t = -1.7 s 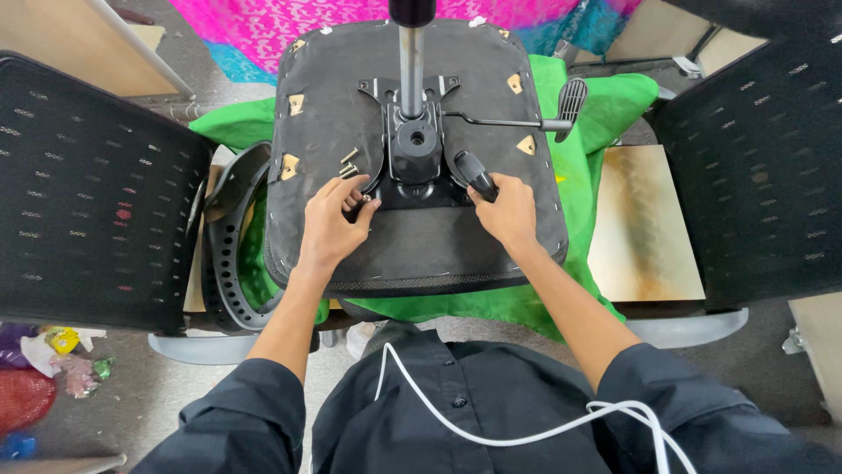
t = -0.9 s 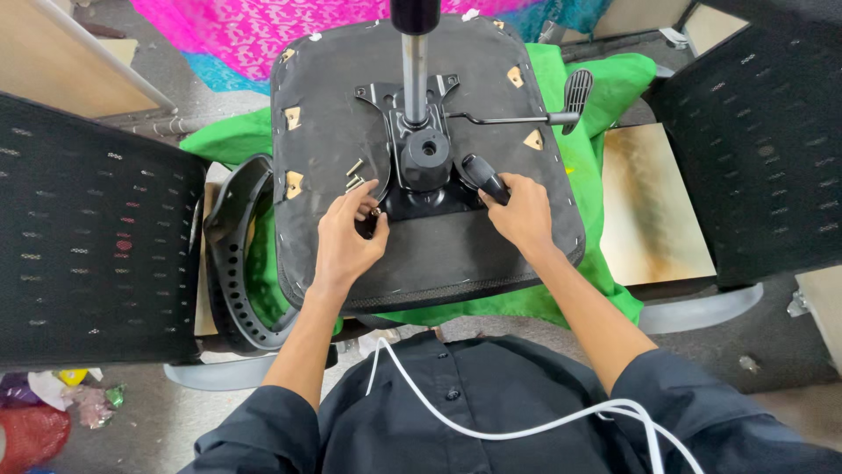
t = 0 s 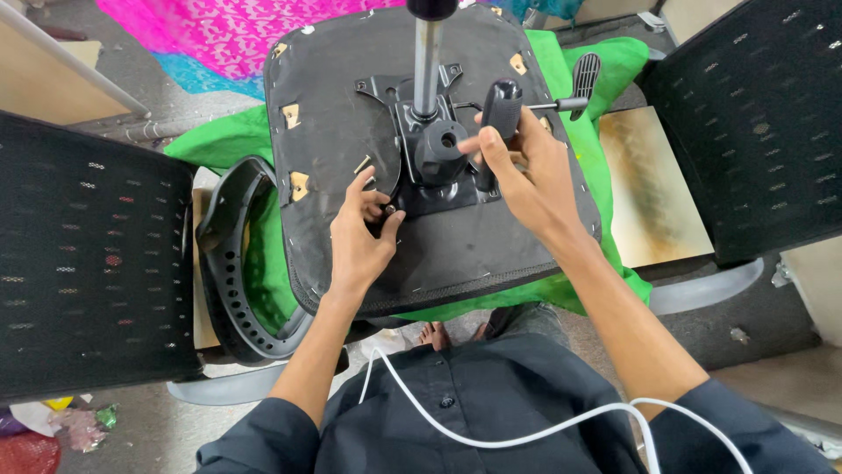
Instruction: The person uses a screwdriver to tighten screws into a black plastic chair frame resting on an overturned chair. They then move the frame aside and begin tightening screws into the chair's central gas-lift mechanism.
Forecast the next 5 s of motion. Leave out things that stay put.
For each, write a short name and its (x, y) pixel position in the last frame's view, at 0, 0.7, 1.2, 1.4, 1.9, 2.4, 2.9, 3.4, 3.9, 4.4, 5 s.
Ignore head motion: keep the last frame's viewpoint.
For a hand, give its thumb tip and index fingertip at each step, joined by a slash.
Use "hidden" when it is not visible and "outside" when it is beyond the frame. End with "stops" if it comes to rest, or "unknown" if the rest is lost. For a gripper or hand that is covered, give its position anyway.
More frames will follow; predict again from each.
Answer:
black-handled screwdriver: (496, 132) (415, 137) (416, 139) (415, 142) (410, 137) (396, 137) (381, 137) (381, 141) (379, 148) (357, 139) (373, 160)
left hand: (399, 215)/(370, 170) (399, 217)/(374, 173) (396, 218)/(381, 178) (402, 219)/(384, 181) (399, 218)/(382, 181) (395, 217)/(386, 184) (399, 212)/(382, 184) (399, 216)/(380, 184) (398, 211)/(382, 196) stops
right hand: (483, 129)/(480, 122) (399, 147)/(412, 123) (397, 153)/(410, 126) (396, 155)/(406, 123) (393, 148)/(407, 124) (376, 162)/(393, 127) (364, 164)/(387, 134) (366, 171)/(371, 139) (353, 183)/(393, 147) (362, 177)/(354, 135) (365, 194)/(375, 157)

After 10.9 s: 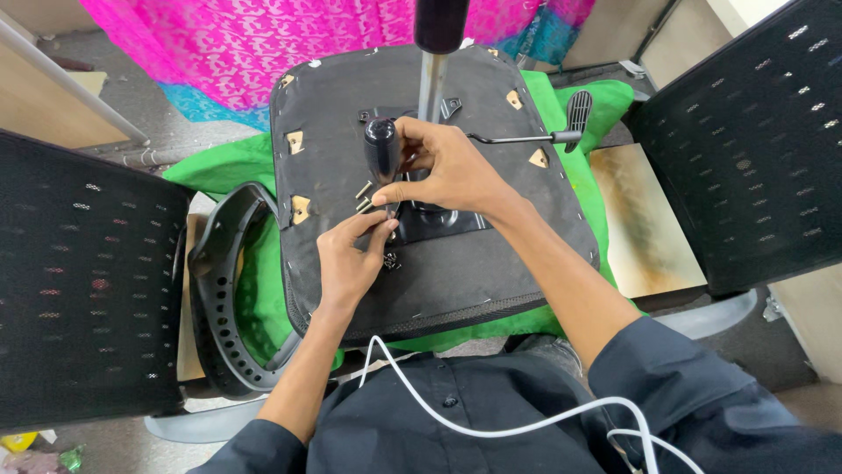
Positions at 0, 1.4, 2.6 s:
right hand: (378, 199)/(389, 165) (377, 207)/(379, 165) (386, 206)/(363, 153)

